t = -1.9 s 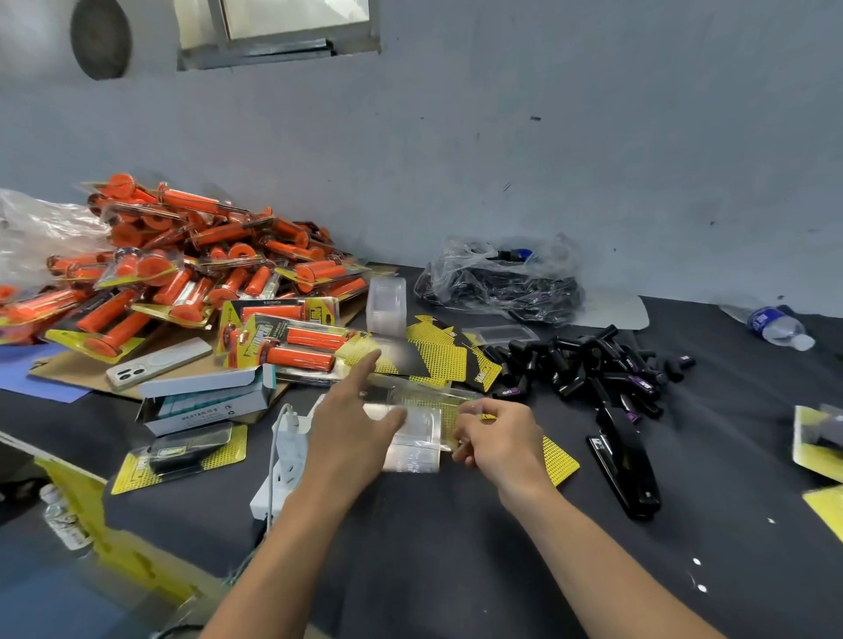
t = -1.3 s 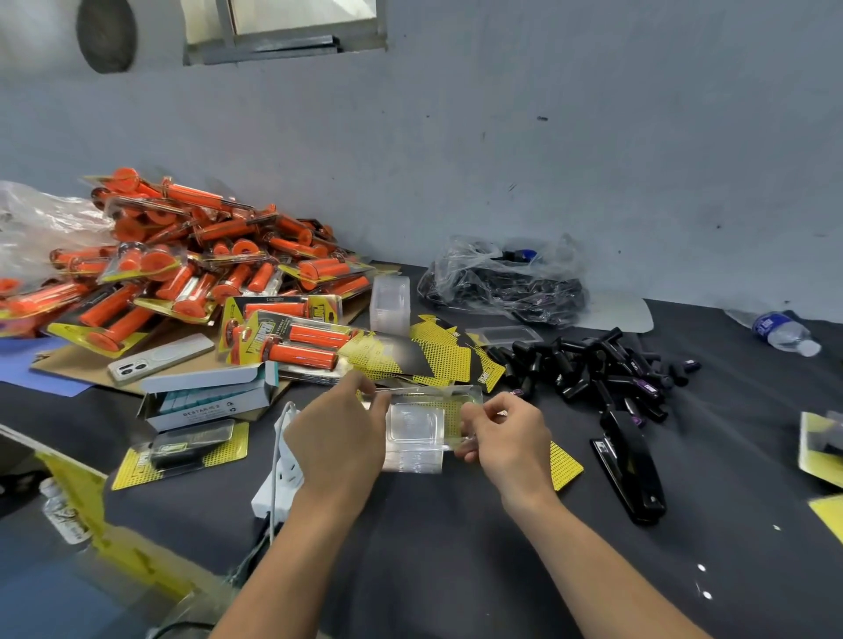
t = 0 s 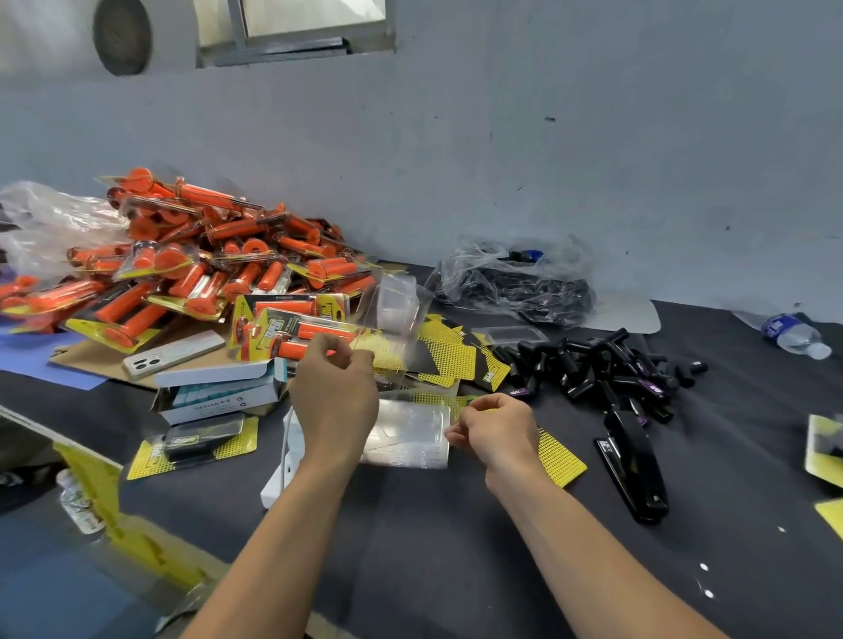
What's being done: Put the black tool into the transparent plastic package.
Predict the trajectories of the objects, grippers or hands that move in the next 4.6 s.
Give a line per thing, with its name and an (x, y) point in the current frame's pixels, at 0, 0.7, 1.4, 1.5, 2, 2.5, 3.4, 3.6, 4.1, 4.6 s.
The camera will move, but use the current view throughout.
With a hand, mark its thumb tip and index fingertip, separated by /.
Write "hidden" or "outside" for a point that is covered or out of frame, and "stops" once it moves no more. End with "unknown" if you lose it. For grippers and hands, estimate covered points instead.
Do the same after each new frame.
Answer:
clear plastic blister shell: (393, 319) (522, 393) (520, 396) (524, 401) (530, 410) (535, 413) (548, 432) (551, 432) (556, 424) (548, 433)
yellow and black card with white back: (553, 457) (553, 457) (562, 461) (580, 480) (605, 491) stops
black L-shaped tool: hidden hidden hidden hidden (643, 412) (698, 399) (560, 436) (557, 432) (559, 435) (565, 428)
left hand: (365, 351)/(356, 358) (495, 416)/(482, 431) (499, 368)/(532, 375) (501, 366)/(533, 371) (503, 379)/(538, 387) (512, 381)/(543, 392) (529, 383)/(562, 395) (540, 388)/(566, 401) (562, 433)/(583, 405) (559, 459)/(581, 410)
right hand: (466, 418)/(468, 408) (539, 422)/(539, 419) (542, 475)/(544, 457) (555, 514)/(568, 511) (669, 429)/(625, 414) (688, 397)/(692, 381) (579, 414)/(575, 407) (556, 427)/(563, 392) (559, 429)/(573, 407) (559, 439)/(567, 412)

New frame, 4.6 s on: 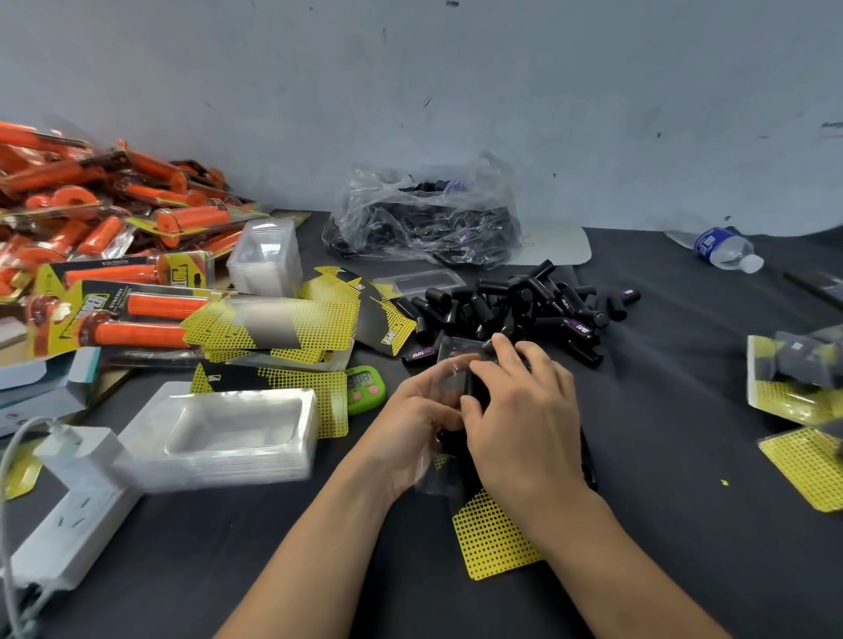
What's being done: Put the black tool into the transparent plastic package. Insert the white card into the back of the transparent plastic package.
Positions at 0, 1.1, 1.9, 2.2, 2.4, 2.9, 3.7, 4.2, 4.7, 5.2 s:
clear plastic blister shell: (450, 402) (458, 378) (465, 378) (463, 382) (463, 385) (460, 386) (428, 383) (415, 376) (417, 369) (432, 366)
yellow and black card with white back: (487, 520) (487, 520) (487, 520) (487, 520) (487, 520) (487, 520) (487, 520) (472, 496) (447, 422) (441, 440)
black L-shaped tool: (472, 393) (464, 365) (476, 374) (470, 373) (470, 375) (467, 374) (423, 370) (411, 363) (412, 358) (430, 364)
left hand: (465, 433)/(491, 366) (482, 409)/(476, 338) (492, 419)/(491, 351) (488, 423)/(492, 354) (489, 431)/(494, 357) (489, 434)/(491, 354) (443, 405)/(438, 335) (426, 388)/(417, 336) (432, 383)/(427, 342) (448, 390)/(447, 350)
right hand: (465, 407)/(474, 371) (455, 383)/(490, 337) (469, 382)/(473, 351) (458, 383)/(466, 354) (459, 379)/(461, 347) (463, 380)/(467, 355) (456, 426)/(478, 421) (476, 473)/(483, 425) (464, 452)/(446, 431) (403, 456)/(429, 392)

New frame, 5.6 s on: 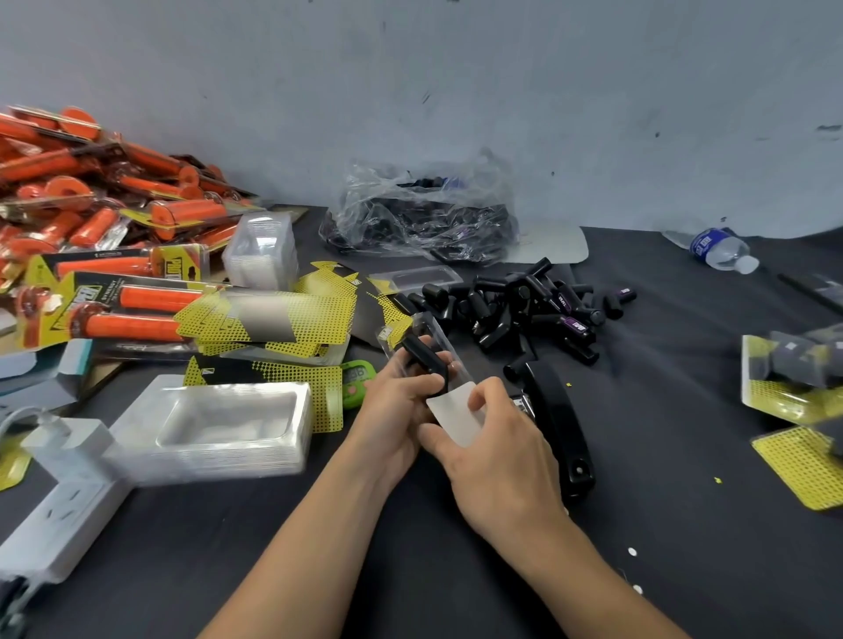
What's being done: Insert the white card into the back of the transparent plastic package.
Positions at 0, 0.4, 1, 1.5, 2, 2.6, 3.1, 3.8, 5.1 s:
clear plastic blister shell: (428, 362) (439, 361) (454, 352) (459, 360) (471, 357) (467, 357) (464, 358) (467, 360) (448, 372)
yellow and black card with white back: (461, 422) (477, 482) (482, 471) (481, 471) (495, 466) (496, 467) (499, 469) (499, 470) (464, 412)
black L-shaped tool: (425, 358) (436, 360) (455, 349) (457, 361) (469, 360) (464, 359) (461, 362) (465, 361) hidden
left hand: (445, 388)/(442, 344) (453, 395)/(455, 351) (436, 359)/(439, 346) (430, 379)/(438, 375) (448, 404)/(446, 377) (445, 414)/(447, 366) (433, 391)/(441, 371) (456, 423)/(439, 341) (420, 367)/(425, 397)
right hand: (415, 423)/(471, 412) (447, 420)/(481, 414) (474, 405)/(485, 395) (487, 404)/(491, 397) (499, 406)/(500, 396) (485, 417)/(496, 397) (491, 416)/(496, 397) (490, 413)/(499, 408) (473, 412)/(493, 412)

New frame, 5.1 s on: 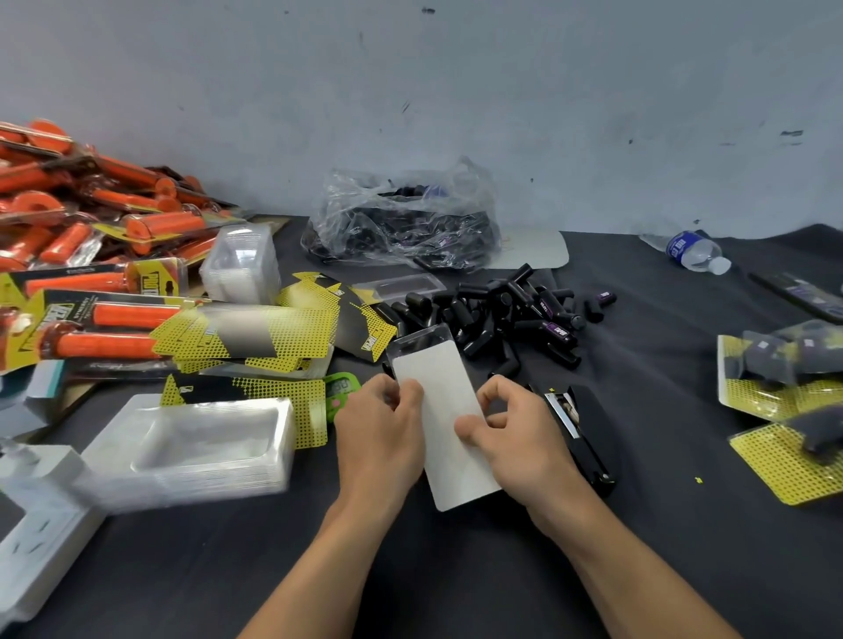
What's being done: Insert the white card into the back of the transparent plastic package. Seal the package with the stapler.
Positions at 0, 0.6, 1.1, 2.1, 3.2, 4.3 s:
clear plastic blister shell: (432, 382) (435, 422) (428, 390) (421, 395) (401, 389) (391, 365)
yellow and black card with white back: (448, 424) (439, 432) (433, 391) (421, 398) (403, 390) (392, 367)
black L-shaped tool: hidden hidden hidden (422, 387) (393, 377) (379, 360)
black stapler: (581, 439) (581, 439) (581, 439) (581, 439) (527, 428) (479, 467)
left hand: (404, 378)/(410, 408) (398, 381)/(399, 359) (448, 370)/(413, 338) (435, 380)/(437, 369) (395, 364)/(409, 351) (376, 356)/(400, 331)
right hand: (458, 422)/(478, 421) (447, 420)/(468, 433) (448, 420)/(466, 426) (456, 424)/(464, 420) (483, 428)/(496, 410) (471, 503)/(449, 444)

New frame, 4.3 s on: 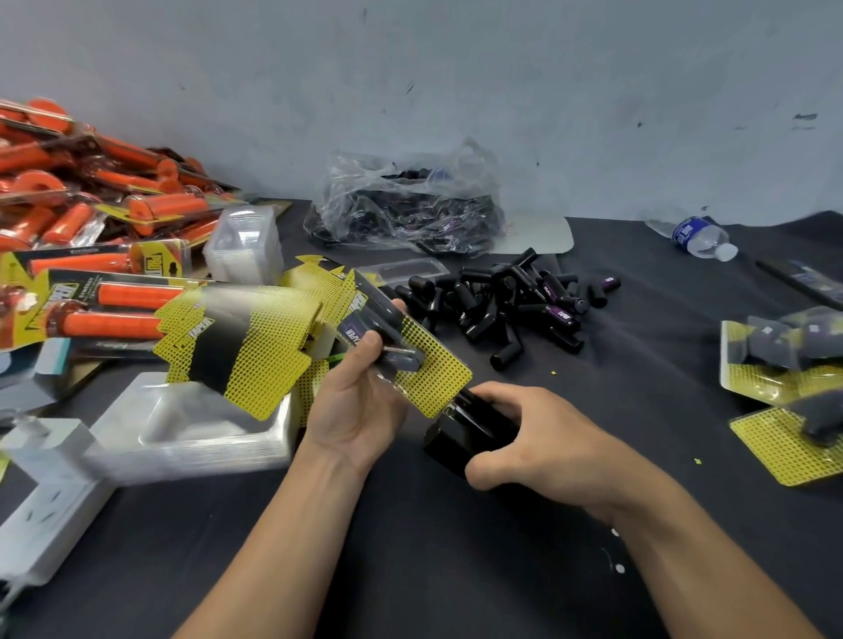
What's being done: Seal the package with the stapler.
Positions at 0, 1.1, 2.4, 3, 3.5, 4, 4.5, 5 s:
clear plastic blister shell: (394, 345) (413, 347) (417, 346) (418, 379) (430, 380) (481, 339) (451, 378) (434, 397)
yellow and black card with white back: (395, 347) (415, 348) (418, 347) (420, 380) (430, 382) (481, 341) (452, 381) (435, 399)
black L-shaped tool: (382, 340) (404, 344) (407, 345) (408, 365) (423, 369) (478, 329) (448, 362) (425, 388)
black stapler: (481, 437) (481, 437) (478, 436) (537, 411) (539, 387) stops
left hand: (379, 336)/(403, 311) (421, 335)/(434, 315) (425, 340)/(436, 318) (419, 350)/(425, 346) (442, 360)/(443, 350) (450, 372)/(460, 367) (421, 349)/(439, 361) (388, 342)/(403, 348)
right hand: (472, 478)/(451, 422) (461, 446)/(447, 413) (457, 431)/(453, 420) (504, 387)/(501, 406) (440, 421)/(428, 426) (474, 386)/(460, 376) (490, 396)/(462, 393) (492, 433)/(449, 414)

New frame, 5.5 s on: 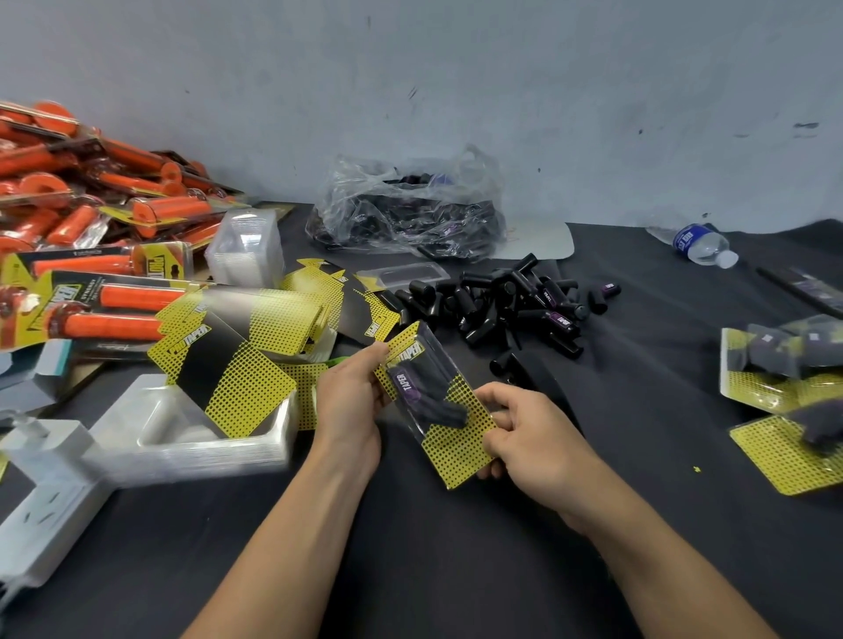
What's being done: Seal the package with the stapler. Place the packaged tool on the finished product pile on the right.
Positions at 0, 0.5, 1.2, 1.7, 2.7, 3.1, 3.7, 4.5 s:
clear plastic blister shell: (436, 403) (453, 358) (799, 373) outside hidden hidden hidden hidden
yellow and black card with white back: (436, 406) (453, 360) (798, 375) outside hidden hidden hidden hidden
black L-shaped tool: (425, 395) (445, 351) (805, 352) outside hidden hidden hidden hidden
yellow and black card with white back: (221, 373) (221, 373) hidden hidden (162, 359) (395, 311) (366, 378) (368, 408)
yellow and black card with white back: (244, 318) (244, 318) (244, 318) (244, 318) (244, 318) (244, 318) (244, 318) (212, 336)
left hand: (387, 348)/(400, 350) (428, 364)/(437, 348) (735, 426)/(759, 431) outside (191, 423)/(199, 383) (229, 399)/(230, 405) (214, 422)/(251, 419) (193, 409)/(209, 415)
right hand: (499, 435)/(455, 419) (497, 394)/(481, 413) (815, 464)/(788, 445) outside/(837, 465) (219, 396)/(223, 332) (417, 338)/(432, 316) (425, 393)/(417, 316) (263, 357)/(266, 304)

